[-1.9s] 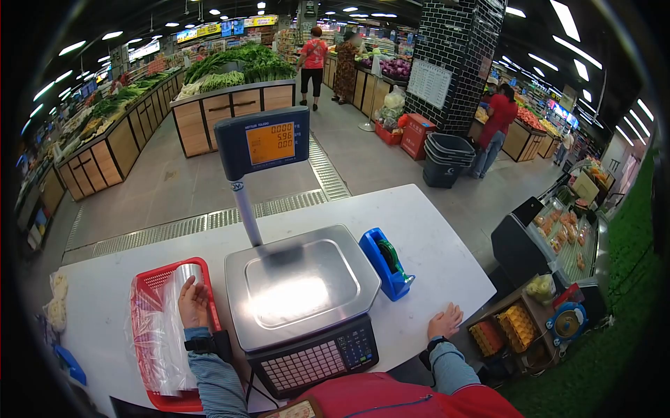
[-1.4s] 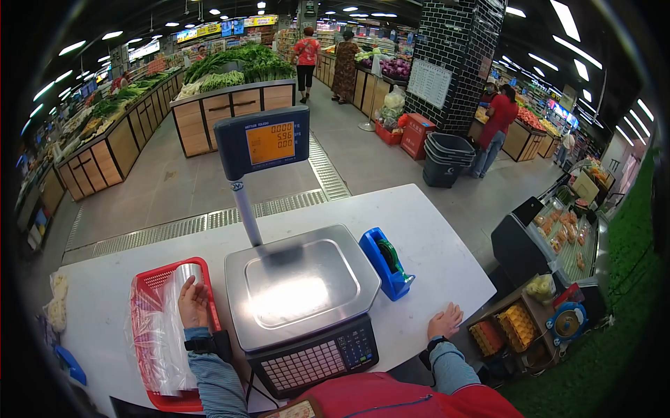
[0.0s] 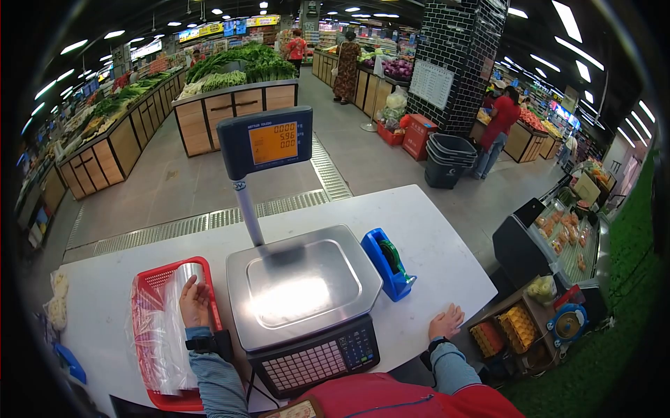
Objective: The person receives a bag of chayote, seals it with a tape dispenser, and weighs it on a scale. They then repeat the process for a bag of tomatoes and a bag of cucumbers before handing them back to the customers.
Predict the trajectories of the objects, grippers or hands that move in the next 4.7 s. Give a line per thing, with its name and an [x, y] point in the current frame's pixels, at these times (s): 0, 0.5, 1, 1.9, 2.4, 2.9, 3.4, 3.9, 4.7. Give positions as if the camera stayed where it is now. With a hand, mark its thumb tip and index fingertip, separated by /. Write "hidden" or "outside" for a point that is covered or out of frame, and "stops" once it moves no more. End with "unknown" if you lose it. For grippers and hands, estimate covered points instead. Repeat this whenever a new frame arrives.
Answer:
left hand: [193, 283]/[193, 275] [193, 283]/[193, 274] [192, 283]/[192, 274] [190, 284]/[188, 274] [173, 295]/[173, 302] [173, 292]/[174, 302] [177, 290]/[177, 298] stops

